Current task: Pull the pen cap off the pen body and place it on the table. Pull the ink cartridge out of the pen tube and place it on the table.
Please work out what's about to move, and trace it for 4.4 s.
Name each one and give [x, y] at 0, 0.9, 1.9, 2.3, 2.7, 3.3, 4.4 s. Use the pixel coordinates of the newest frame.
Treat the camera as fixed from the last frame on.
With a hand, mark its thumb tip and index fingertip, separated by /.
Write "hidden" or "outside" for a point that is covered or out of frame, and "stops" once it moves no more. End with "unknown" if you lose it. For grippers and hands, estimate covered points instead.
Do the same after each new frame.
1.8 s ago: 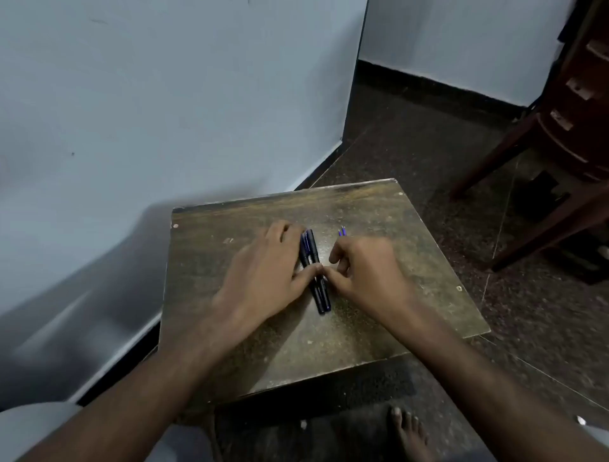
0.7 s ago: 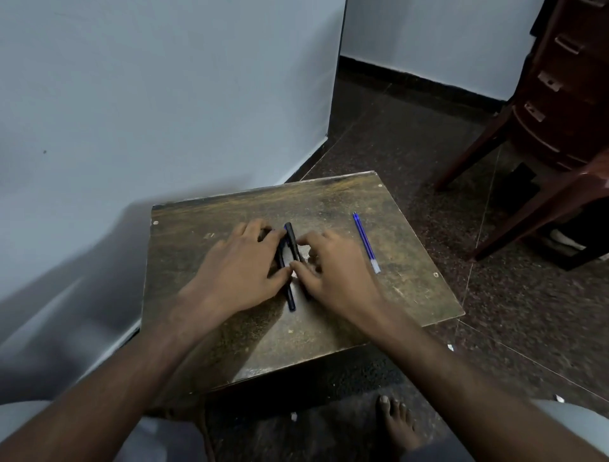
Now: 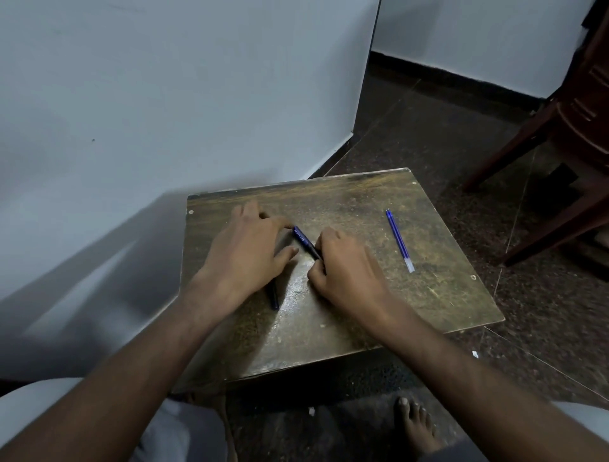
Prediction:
black pen barrel: [320, 259] [338, 238] [329, 273] [330, 262] [319, 260] [322, 268] [328, 261]
black pen cap with blue clip: [302, 238] [324, 216] [240, 231] stops
black pen grip with blue tip: hidden hidden [317, 236] [323, 215] [316, 211] [309, 213] [322, 210]
left hand: [298, 245]/[291, 213] [328, 217]/[330, 226] [247, 225]/[234, 233] [301, 201]/[305, 215] [321, 205]/[337, 208] [336, 203]/[312, 215] [324, 201]/[333, 202]
right hand: [317, 260]/[320, 248] [332, 229]/[322, 252] [319, 249]/[307, 251] [323, 232]/[309, 237] [319, 238]/[301, 243] [306, 251]/[318, 253] [315, 244]/[324, 248]

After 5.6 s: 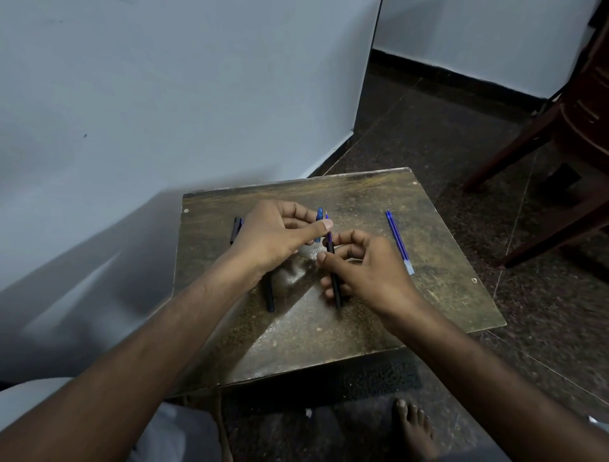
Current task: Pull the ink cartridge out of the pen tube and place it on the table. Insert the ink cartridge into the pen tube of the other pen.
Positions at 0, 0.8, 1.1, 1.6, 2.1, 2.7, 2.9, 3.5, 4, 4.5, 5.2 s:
black pen barrel: [334, 275] [379, 299] [404, 252] hidden hidden hidden [409, 225] [386, 233] [386, 233] [369, 235] [358, 231]
black pen grip with blue tip: [320, 224] [320, 211] [312, 212] [319, 223] [322, 226] [321, 229] [307, 198] [310, 201] [333, 216] [294, 187] [284, 178]
blue ink cartridge: [328, 234] [341, 244] [357, 239] stops
blue ink cartridge: [398, 242] [398, 242] [398, 242] [398, 242] [399, 226] [401, 227] [382, 214] [352, 223] [359, 230] [327, 209] [320, 199]
left hand: [331, 223]/[319, 226] [330, 212]/[319, 219] [323, 212]/[312, 217] [333, 219]/[320, 223] [332, 224]/[322, 226] [330, 226]/[322, 229] [311, 196]/[313, 204] [316, 196]/[317, 206] [342, 213]/[340, 223] [301, 183]/[301, 191] [292, 171]/[292, 183]
right hand: [320, 255]/[327, 246] [364, 276]/[368, 272] [389, 252]/[384, 247] [395, 238]/[403, 240] [400, 239]/[407, 258] [407, 237]/[415, 259] [373, 226]/[379, 227] [350, 239]/[353, 239] [350, 234]/[354, 235] [365, 234]/[352, 221] [352, 235]/[365, 222]

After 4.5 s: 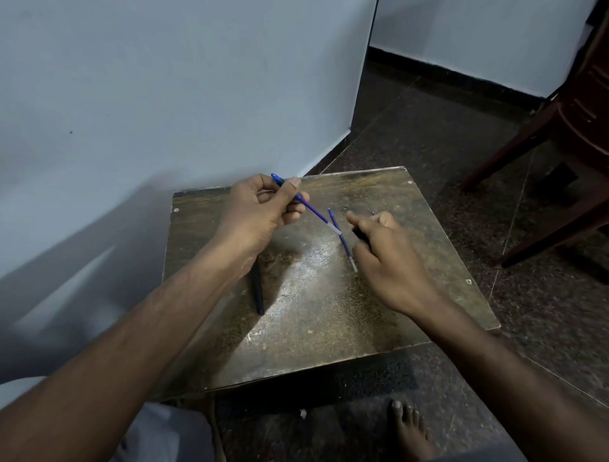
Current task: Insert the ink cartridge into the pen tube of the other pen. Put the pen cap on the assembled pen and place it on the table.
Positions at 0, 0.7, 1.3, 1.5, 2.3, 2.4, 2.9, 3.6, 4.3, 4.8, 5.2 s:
black pen barrel: [362, 235] [350, 232] [350, 236] [349, 235] [347, 239] [346, 235] [346, 240] [343, 236] [335, 248] [328, 252] [326, 253]
black pen cap with blue clip: [228, 231] [228, 231] [228, 231] [228, 231] [228, 231] [228, 231] [228, 231] [228, 231] [229, 226] [229, 222] [283, 190]
black pen grip with blue tip: [285, 187] [275, 177] [324, 209] [324, 209] [320, 206] [319, 204] [322, 207] [319, 204] [313, 209] [308, 213] [305, 216]
blue ink cartridge: [313, 210] [307, 199] hidden hidden hidden hidden hidden hidden hidden hidden hidden
left hand: [292, 182]/[292, 190] [283, 170]/[283, 182] [332, 209]/[327, 219] [333, 209]/[328, 217] [326, 204]/[325, 210] [325, 203]/[324, 210] [328, 204]/[327, 214] [322, 198]/[325, 205] [270, 185]/[263, 193] [232, 225]/[221, 221] [288, 181]/[278, 174]
right hand: [358, 235]/[344, 222] [344, 236]/[356, 222] [333, 237]/[351, 226] [335, 235]/[342, 231] [347, 222]/[337, 235] [338, 228]/[339, 231] [343, 220]/[331, 237] [333, 231]/[334, 238] [326, 234]/[318, 252] [321, 239]/[314, 256] [319, 240]/[313, 259]

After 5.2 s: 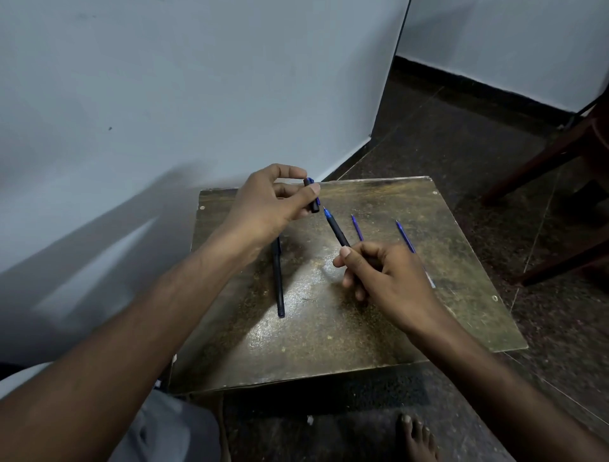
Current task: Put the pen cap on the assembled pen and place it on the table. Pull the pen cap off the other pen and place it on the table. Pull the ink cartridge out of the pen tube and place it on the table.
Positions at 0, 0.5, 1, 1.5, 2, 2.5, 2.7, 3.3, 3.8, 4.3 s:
black pen barrel: [353, 259] [353, 262] [364, 257] [306, 242] [276, 274] [284, 282] stops
black pen barrel: [279, 286] [279, 286] [279, 286] [279, 286] [312, 276] [351, 272] [352, 273] [358, 255] [363, 282] [361, 284]
black pen cap with blue clip: [312, 194] [313, 196] [338, 216] [291, 190] [273, 227] hidden hidden hidden hidden [281, 233]
black pen cap with blue clip: [276, 247] [276, 247] [276, 247] [276, 247] [305, 244] [333, 222] [340, 215] [337, 221] [299, 234] hidden
black pen grip with blue tip: [331, 221] [330, 224] hidden hidden hidden hidden hidden hidden [339, 259] [352, 227]
left hand: [316, 185]/[306, 178] [316, 184]/[304, 181] [340, 210]/[328, 208] [294, 180]/[283, 178] [279, 220]/[269, 216] [318, 203]/[313, 204] [345, 214]/[342, 213] [342, 225]/[340, 226] [305, 227]/[294, 227] [350, 218]/[365, 226]
right hand: [344, 247]/[337, 265] [343, 250]/[335, 269] [352, 244]/[344, 263] [295, 287]/[302, 271] [309, 277]/[313, 273] [341, 260]/[336, 246] [346, 257]/[333, 254] [345, 235]/[335, 257] [336, 266]/[340, 284] [349, 249]/[332, 257]

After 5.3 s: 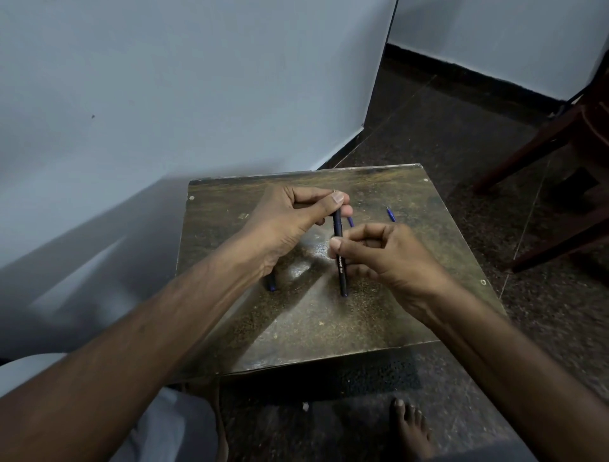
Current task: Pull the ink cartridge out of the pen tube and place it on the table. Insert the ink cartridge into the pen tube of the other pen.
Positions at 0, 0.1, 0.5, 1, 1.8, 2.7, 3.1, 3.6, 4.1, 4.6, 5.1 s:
black pen barrel: [341, 261] [348, 259] [349, 258] [345, 257] [373, 273] [409, 254] [401, 249] [391, 242] [381, 236] stops
black pen grip with blue tip: [337, 208] [338, 205] [338, 205] [335, 205] [291, 179] [332, 231] [329, 233] [315, 214] [296, 183] [305, 189] [308, 192]
blue ink cartridge: [391, 215] [391, 215] [391, 215] [391, 215] [391, 215] [391, 215] [391, 215] [403, 235] [342, 218] [340, 221] [339, 223]
blue ink cartridge: hidden hidden hidden hidden [341, 223] [342, 236] [351, 240] stops
left hand: [335, 196]/[340, 196] [335, 197]/[341, 194] [337, 197]/[342, 196] [334, 194]/[339, 194] [293, 158]/[296, 179] [341, 216]/[332, 228] [345, 219]/[327, 233] [326, 197]/[317, 205] [297, 166]/[297, 184] [305, 170]/[302, 187] [309, 172]/[306, 188]
right hand: [334, 243]/[335, 244] [336, 237]/[341, 240] [338, 227]/[334, 242] [343, 224]/[321, 239] [351, 239]/[338, 252] [376, 248]/[396, 267] [395, 243]/[416, 250] [404, 242]/[415, 260] [359, 230]/[358, 243] [357, 235]/[359, 246] [358, 237]/[360, 249]

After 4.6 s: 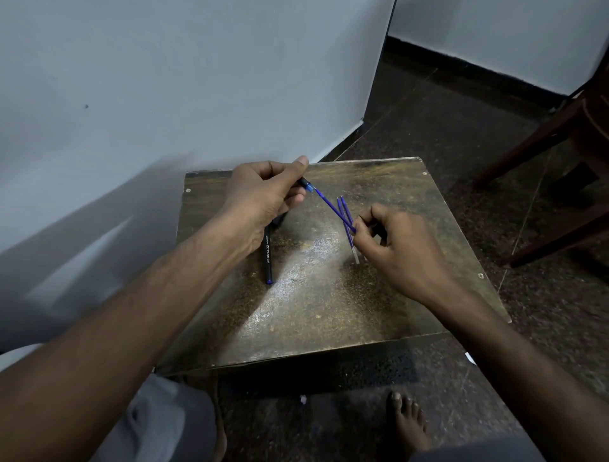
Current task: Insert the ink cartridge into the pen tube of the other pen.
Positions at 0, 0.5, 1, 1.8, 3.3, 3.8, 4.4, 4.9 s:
black pen barrel: [378, 230] [377, 230] [384, 226] [385, 257] [364, 227] stops
black pen grip with blue tip: [303, 181] [306, 185] [313, 185] [303, 165] [339, 192] [335, 191] stops
blue ink cartridge: [336, 211] [335, 213] [336, 207] [330, 193] hidden hidden hidden hidden
left hand: [302, 162]/[300, 179] [307, 164]/[303, 180] [318, 168]/[314, 183] [307, 159]/[314, 169] [350, 185]/[354, 195] [345, 182]/[348, 191] stops
right hand: [354, 228]/[357, 239] [356, 230]/[358, 242] [344, 222]/[346, 222] [360, 225]/[352, 229] [354, 211]/[351, 215] [352, 213]/[352, 223] [350, 215]/[350, 225] [345, 220]/[353, 219]

